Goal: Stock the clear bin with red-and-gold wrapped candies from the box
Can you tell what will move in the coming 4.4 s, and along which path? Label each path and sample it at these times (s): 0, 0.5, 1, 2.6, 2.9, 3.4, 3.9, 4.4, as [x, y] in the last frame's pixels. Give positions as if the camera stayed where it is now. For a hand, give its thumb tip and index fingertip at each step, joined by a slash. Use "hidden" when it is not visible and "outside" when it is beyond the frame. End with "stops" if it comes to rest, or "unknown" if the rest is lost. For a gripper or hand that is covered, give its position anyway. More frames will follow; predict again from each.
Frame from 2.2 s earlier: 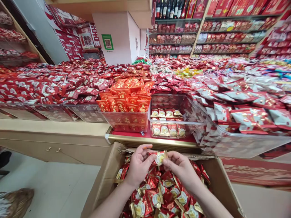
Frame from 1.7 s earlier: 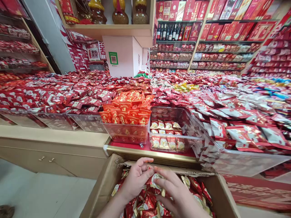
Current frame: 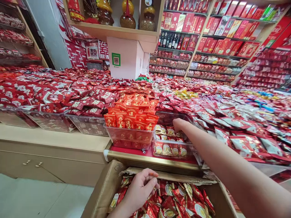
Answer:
red-and-gold wrapped candy: hidden hidden hidden [164, 201] [167, 190] [165, 182] [165, 183] [163, 188]
left hand: [157, 179]/[158, 178] [158, 179]/[158, 178] [158, 212]/[163, 199] [165, 184]/[163, 184] [164, 181]/[161, 168] [160, 175]/[158, 169] [163, 183]/[157, 165] [162, 184]/[159, 170]
right hand: [169, 128]/[171, 127] [171, 134]/[170, 130] [162, 191]/[159, 194] [166, 197]/[166, 198] [170, 191]/[167, 190] [172, 191]/[170, 185] [170, 190]/[168, 184] [170, 193]/[169, 199]

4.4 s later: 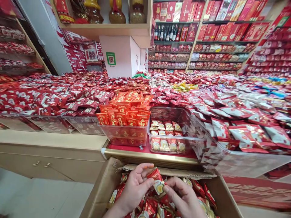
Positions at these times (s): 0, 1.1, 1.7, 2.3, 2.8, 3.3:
left hand: [156, 179]/[153, 166] [151, 174]/[152, 171] [151, 174]/[153, 173] [153, 175]/[154, 174] stops
right hand: [164, 188]/[165, 194] [160, 124]/[163, 126] [155, 129]/[151, 122] [152, 125]/[153, 124] [157, 123]/[160, 122] [155, 122]/[156, 122]

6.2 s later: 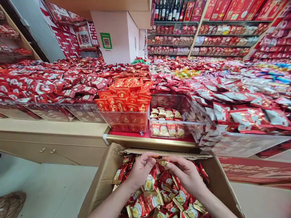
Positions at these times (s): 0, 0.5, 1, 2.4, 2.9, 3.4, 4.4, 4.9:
left hand: [157, 161]/[159, 159] [163, 168]/[158, 172] [163, 172]/[159, 177] [160, 172]/[162, 173] [148, 156]/[149, 156] [152, 157]/[150, 150] [157, 164]/[154, 152] [156, 164]/[153, 150]
right hand: [168, 166]/[164, 162] [175, 166]/[170, 160] [168, 164]/[169, 160] [169, 107]/[170, 105] unknown

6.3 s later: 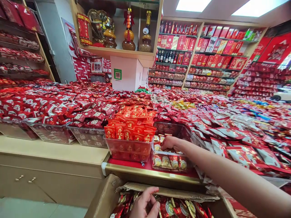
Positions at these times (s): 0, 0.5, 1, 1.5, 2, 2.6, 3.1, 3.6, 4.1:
left hand: [157, 203]/[158, 190] [158, 204]/[159, 194] [158, 204]/[161, 197] stops
right hand: [161, 149]/[162, 151] [160, 150]/[160, 150] [162, 153]/[160, 152] [161, 156]/[160, 153] [161, 152]/[159, 151] [161, 151]/[159, 151] [158, 132]/[160, 135] [168, 217]/[162, 203] outside

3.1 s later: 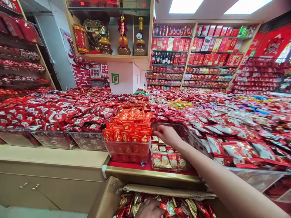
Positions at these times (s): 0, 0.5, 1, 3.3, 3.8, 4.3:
right hand: [155, 133]/[158, 135] [170, 217]/[163, 203] outside [166, 146]/[169, 148] unknown

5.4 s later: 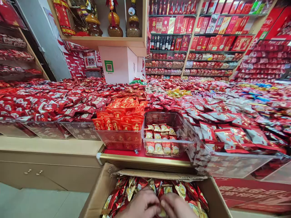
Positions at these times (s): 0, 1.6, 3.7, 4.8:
red-and-gold wrapped candy: [162, 211] [166, 170] hidden [173, 139]
left hand: [162, 210]/[160, 213] [142, 176]/[149, 177] [151, 196]/[156, 195] [161, 199]/[161, 202]

